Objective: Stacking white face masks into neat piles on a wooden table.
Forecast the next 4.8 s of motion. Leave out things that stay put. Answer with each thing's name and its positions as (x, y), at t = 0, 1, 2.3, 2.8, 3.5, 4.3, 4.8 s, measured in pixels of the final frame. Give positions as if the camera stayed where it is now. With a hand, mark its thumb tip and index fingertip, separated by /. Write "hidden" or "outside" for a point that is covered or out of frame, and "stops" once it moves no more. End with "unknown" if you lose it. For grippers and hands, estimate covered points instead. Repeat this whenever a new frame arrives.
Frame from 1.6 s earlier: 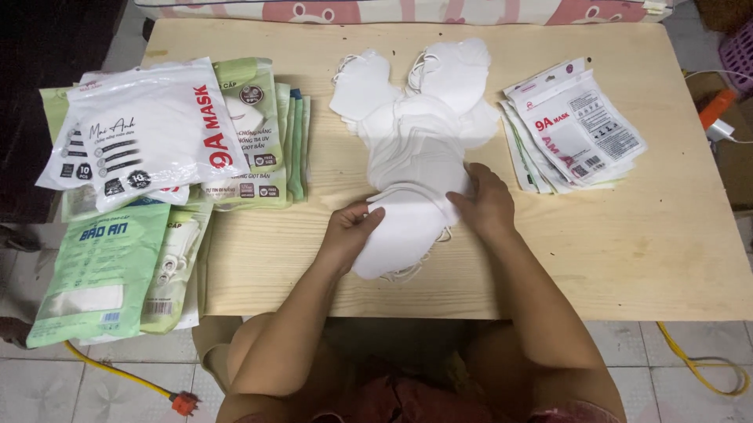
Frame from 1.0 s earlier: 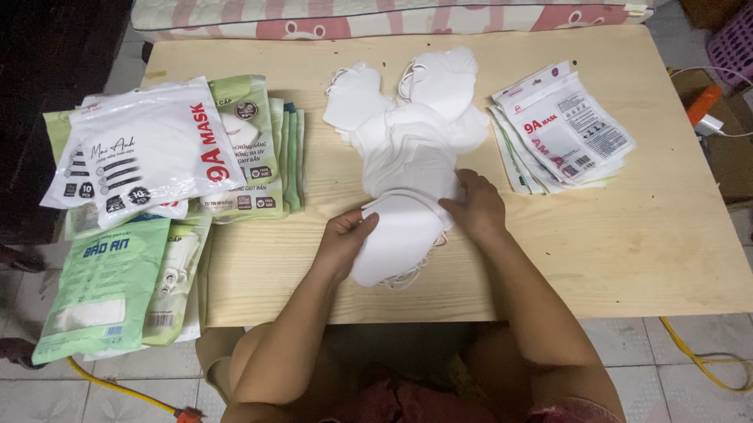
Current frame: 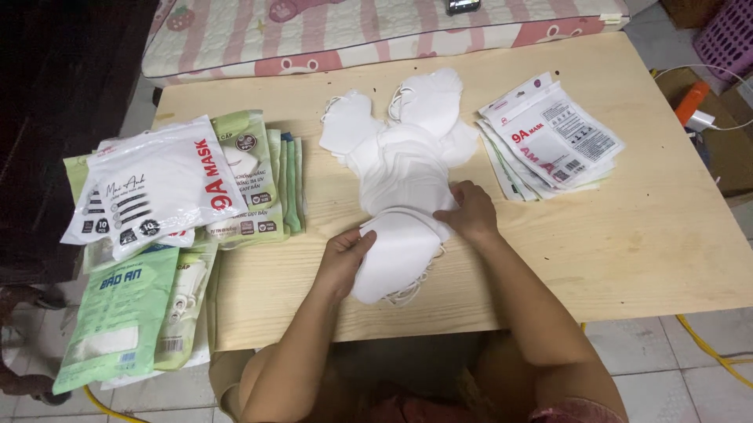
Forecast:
white face mask: (420, 192) (425, 201) (393, 258) hidden hidden hidden hidden
right hand: (436, 215)/(452, 195) (443, 206)/(452, 185) (408, 228)/(408, 223) (434, 212)/(452, 181) (434, 214)/(448, 184) (433, 213)/(446, 187) (439, 199)/(447, 189)

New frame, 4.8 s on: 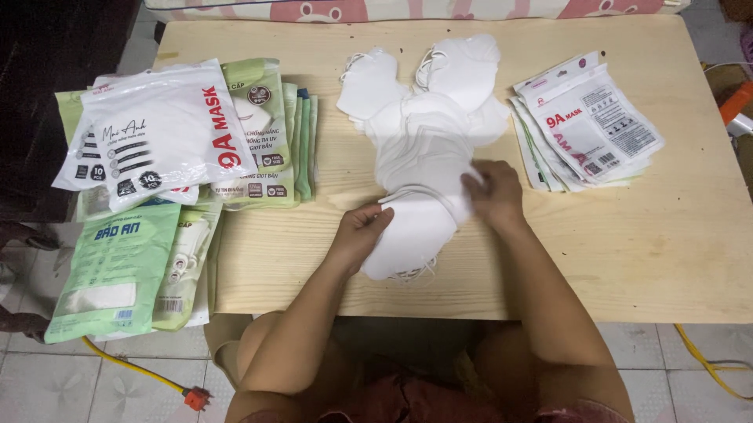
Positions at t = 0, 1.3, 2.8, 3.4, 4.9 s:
white face mask: (440, 174) (410, 235) hidden hidden hidden
white face mask: hidden (435, 163) (451, 226) (410, 229) hidden
right hand: (462, 178)/(471, 168) (449, 183)/(458, 174) (470, 191)/(474, 181) (445, 204)/(444, 197) (450, 193)/(476, 161)

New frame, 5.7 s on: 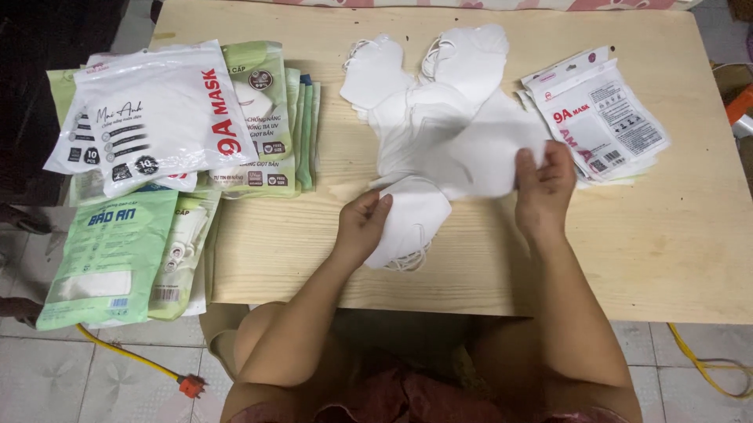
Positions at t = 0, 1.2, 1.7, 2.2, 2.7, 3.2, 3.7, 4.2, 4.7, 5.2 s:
stack of white face masks: (407, 221) (408, 219) (406, 220) (395, 220) (406, 220) (348, 182) (364, 188) (390, 206) (385, 203) (398, 218)
small bunch of white face masks: hidden hidden hidden hidden hidden (414, 218) (453, 181) (456, 205) stops
white face mask: (494, 148) (412, 214) hidden hidden hidden hidden hidden hidden hidden hidden
white face mask: hidden (446, 153) (450, 158) (452, 190) (408, 218) hidden hidden hidden hidden hidden
white face mask: hidden hidden hidden hidden hidden hidden hidden (463, 170) (481, 154) (406, 215)
left hand: (383, 200)/(389, 197) (376, 197)/(382, 194) (383, 193)/(388, 195) (379, 196)/(385, 196) (387, 193)/(392, 197) (308, 170)/(314, 162) (321, 170)/(327, 165) (356, 182)/(361, 176) (360, 185)/(364, 179) (378, 191)/(381, 187)
right hand: (527, 156)/(534, 152) (458, 183)/(482, 156) (490, 156)/(498, 155) (489, 166)/(493, 161) (445, 189)/(445, 185) (425, 210)/(446, 185) (486, 170)/(501, 151) (468, 183)/(484, 162) (531, 144)/(536, 143) (440, 188)/(442, 181)

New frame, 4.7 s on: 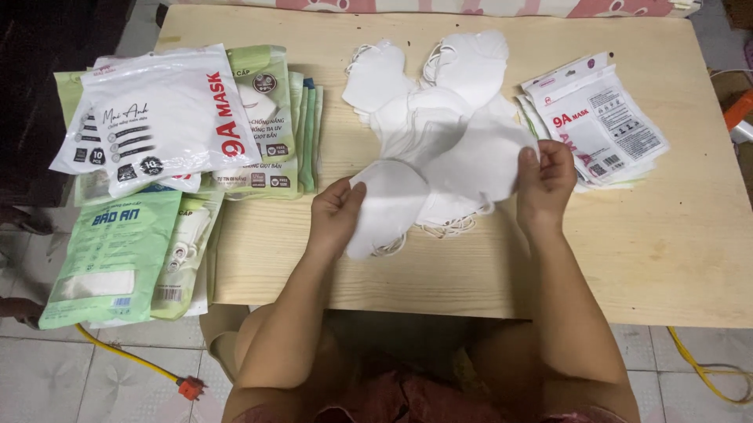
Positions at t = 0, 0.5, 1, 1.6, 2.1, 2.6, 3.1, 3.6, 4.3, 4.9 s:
stack of white face masks: (386, 207) (399, 222) (398, 221) (398, 221) (397, 222) (396, 222) (397, 222) (395, 221) (402, 231) (402, 225)
white face mask: (482, 159) (407, 218) hidden hidden hidden hidden hidden hidden hidden hidden
white face mask: hidden hidden hidden (456, 186) (456, 186) (456, 186) (456, 186) (481, 169) (406, 232) hidden
left hand: (361, 188)/(366, 182) (379, 194)/(383, 191) (380, 196)/(383, 194) (379, 197)/(383, 193) (380, 198)/(384, 194) (380, 199)/(383, 196) (384, 198)/(387, 193) (377, 198)/(382, 193) (393, 205)/(395, 200) (384, 202)/(385, 196)
right hand: (531, 149)/(537, 148) (441, 192)/(443, 185) (468, 175)/(477, 162) (462, 192)/(482, 172) (464, 194)/(484, 176) (466, 190)/(482, 169) (466, 193)/(480, 173) (527, 152)/(534, 149) (432, 197)/(434, 192) (471, 177)/(483, 164)

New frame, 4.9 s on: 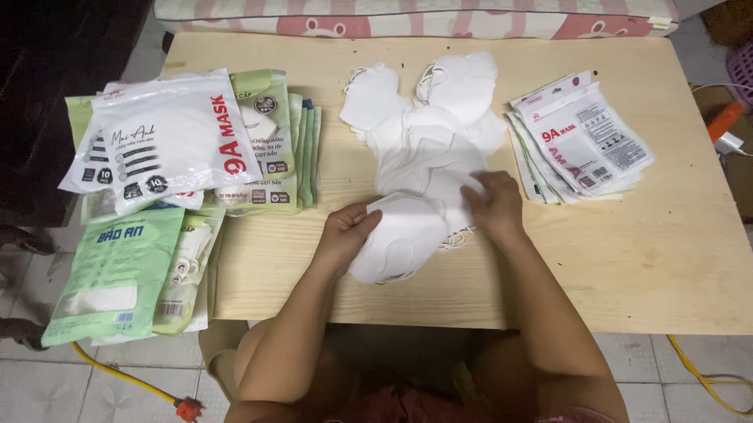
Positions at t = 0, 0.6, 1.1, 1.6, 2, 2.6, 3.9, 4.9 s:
stack of white face masks: (398, 237) (404, 240) (384, 257) (382, 278) (390, 287) (402, 265) (397, 265) (411, 273)
white face mask: (454, 197) (408, 238) hidden hidden hidden hidden hidden hidden
left hand: (380, 215)/(382, 209) (387, 213)/(387, 201) (365, 229)/(369, 211) (339, 265)/(350, 252) (351, 262)/(369, 263) (383, 253)/(372, 238) (374, 247)/(370, 236) (375, 254)/(387, 255)
right hand: (464, 190)/(475, 178) (430, 214)/(434, 204) (428, 261)/(406, 225) (394, 279)/(386, 244) (406, 285)/(396, 256) (417, 282)/(421, 261) (416, 280)/(420, 266) (414, 279)/(421, 259)

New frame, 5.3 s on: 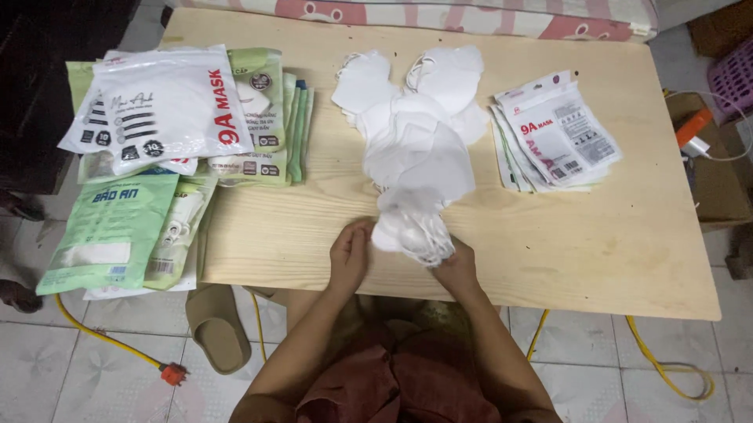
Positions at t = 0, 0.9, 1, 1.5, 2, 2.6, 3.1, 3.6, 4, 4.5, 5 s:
stack of white face masks: (411, 228) (397, 282) (396, 288) (397, 234) (387, 262) stops
left hand: (356, 228)/(370, 223) (383, 280)/(390, 254) (387, 293)/(395, 267) (362, 237)/(347, 212) (370, 220)/(373, 221) (364, 224)/(389, 229) (368, 223)/(391, 228) unknown
right hand: (425, 255)/(432, 243) (455, 265)/(459, 232) (432, 284)/(432, 233) (407, 256)/(419, 239) (402, 282)/(406, 260) (410, 264)/(410, 244) (405, 270)/(404, 248) (400, 270)/(401, 248) (406, 263)/(400, 244) (410, 258)/(405, 237) (407, 265)/(404, 243)

